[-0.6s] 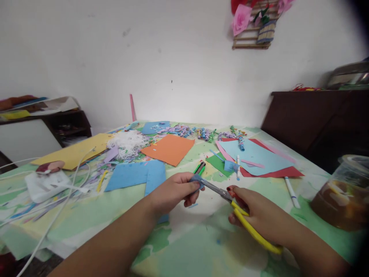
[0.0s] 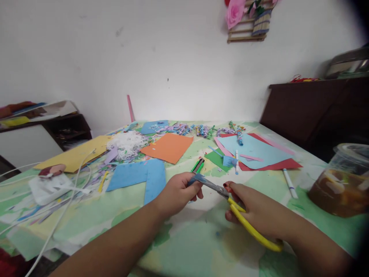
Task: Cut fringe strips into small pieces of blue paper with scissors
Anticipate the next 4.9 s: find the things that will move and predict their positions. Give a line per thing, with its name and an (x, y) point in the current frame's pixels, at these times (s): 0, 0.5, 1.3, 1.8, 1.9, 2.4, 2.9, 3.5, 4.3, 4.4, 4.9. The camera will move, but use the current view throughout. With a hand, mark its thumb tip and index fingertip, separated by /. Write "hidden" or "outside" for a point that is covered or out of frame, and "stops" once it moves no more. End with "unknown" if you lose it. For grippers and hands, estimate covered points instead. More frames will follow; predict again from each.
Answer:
left hand: (202, 184)/(201, 193) (201, 185)/(200, 196) (199, 190)/(197, 203) (199, 190)/(197, 203) (200, 191)/(197, 201) (200, 187)/(199, 195) (200, 185)/(199, 198) (202, 189)/(198, 206) (201, 182)/(201, 191) (200, 180)/(202, 189) (200, 187)/(202, 198)
right hand: (227, 214)/(226, 199) (228, 217)/(224, 200) (228, 222)/(222, 199) (228, 221)/(222, 200) (228, 222)/(223, 201) (226, 217)/(224, 199) (229, 218)/(221, 194) (231, 225)/(224, 201) (230, 210)/(226, 190) (230, 210)/(227, 190) (233, 219)/(223, 197)

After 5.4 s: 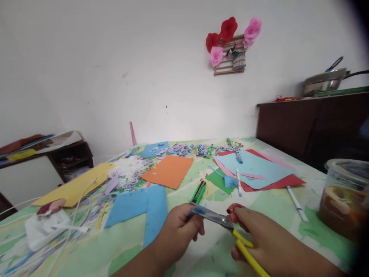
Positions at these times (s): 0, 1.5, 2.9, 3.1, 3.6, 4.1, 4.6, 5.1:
yellow and red handled scissors: (231, 226) (233, 234) (217, 172) (208, 172) (196, 170) (200, 174) (204, 178) (211, 168)
small piece of blue paper: (198, 211) (200, 215) (182, 140) (164, 134) (157, 138) (160, 142) (158, 145) (171, 136)
left hand: (204, 215)/(201, 231) (202, 217)/(205, 232) (187, 143)/(189, 154) (171, 140)/(172, 147) (163, 138)/(163, 153) (167, 146)/(165, 162) (169, 149)/(160, 164) (177, 139)/(178, 152)
right hand: (238, 253)/(230, 226) (240, 257)/(226, 224) (207, 189)/(206, 156) (197, 190)/(199, 162) (187, 187)/(190, 167) unknown

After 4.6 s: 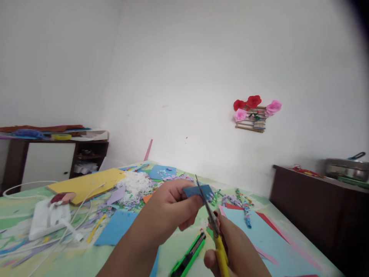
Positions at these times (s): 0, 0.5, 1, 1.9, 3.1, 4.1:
yellow and red handled scissors: (216, 232) (223, 223) (227, 228) (227, 227) (215, 222) (218, 223)
small piece of blue paper: (198, 192) (201, 183) (208, 189) (210, 191) (206, 185) (203, 181)
left hand: (205, 199)/(196, 209) (206, 187)/(204, 199) (214, 193)/(212, 205) (214, 195)/(211, 207) (212, 188)/(206, 202) (204, 187)/(202, 198)
right hand: (203, 246)/(207, 225) (215, 238)/(216, 209) (217, 247)/(217, 213) (217, 243)/(220, 230) (202, 235)/(204, 228) (206, 232)/(212, 227)

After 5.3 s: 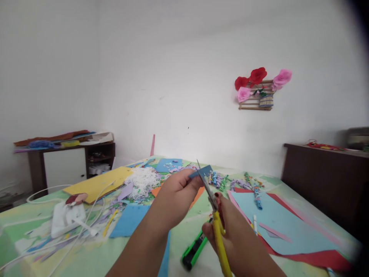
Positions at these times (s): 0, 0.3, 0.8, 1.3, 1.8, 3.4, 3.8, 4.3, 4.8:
yellow and red handled scissors: (216, 212) (217, 209) (216, 209) (216, 215) (215, 214) (207, 221) (209, 223) (211, 221) (210, 226)
small piece of blue paper: (201, 172) (202, 174) (204, 172) (202, 173) (199, 176) (196, 174) (199, 172) (200, 177) (196, 180)
left hand: (203, 175)/(198, 191) (203, 174)/(198, 189) (205, 174)/(201, 190) (203, 174)/(201, 193) (201, 177)/(194, 193) (192, 179)/(185, 195) (194, 178)/(193, 195) (198, 179)/(196, 198) (195, 182)/(194, 200)
right hand: (206, 224)/(209, 210) (209, 220)/(211, 197) (206, 218)/(207, 199) (207, 227)/(209, 198) (207, 224)/(209, 203) (198, 235)/(193, 222) (194, 233)/(198, 214) (199, 235)/(205, 204) (199, 240)/(200, 207)

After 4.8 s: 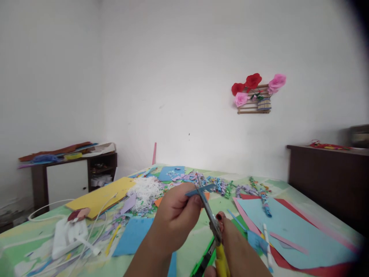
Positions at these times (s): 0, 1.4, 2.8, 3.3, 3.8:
yellow and red handled scissors: (218, 239) (220, 227) (220, 227) (222, 225) (223, 223)
small piece of blue paper: (201, 190) (201, 183) (203, 182) (202, 188) (203, 179)
left hand: (199, 193)/(201, 212) (199, 188)/(197, 203) (205, 186)/(204, 206) (201, 188)/(196, 205) (203, 182)/(200, 204)
right hand: (208, 255)/(206, 217) (215, 238)/(218, 220) (213, 249)/(212, 214) unknown

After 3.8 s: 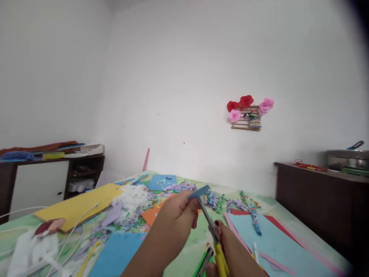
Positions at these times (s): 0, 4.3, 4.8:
yellow and red handled scissors: (216, 240) (218, 243) (214, 250)
small piece of blue paper: (200, 192) (195, 186) (204, 195)
left hand: (200, 195)/(196, 219) (196, 192)/(195, 208) (207, 201)/(205, 221)
right hand: (207, 258)/(208, 222) (208, 256)/(210, 237) (205, 266)/(206, 227)

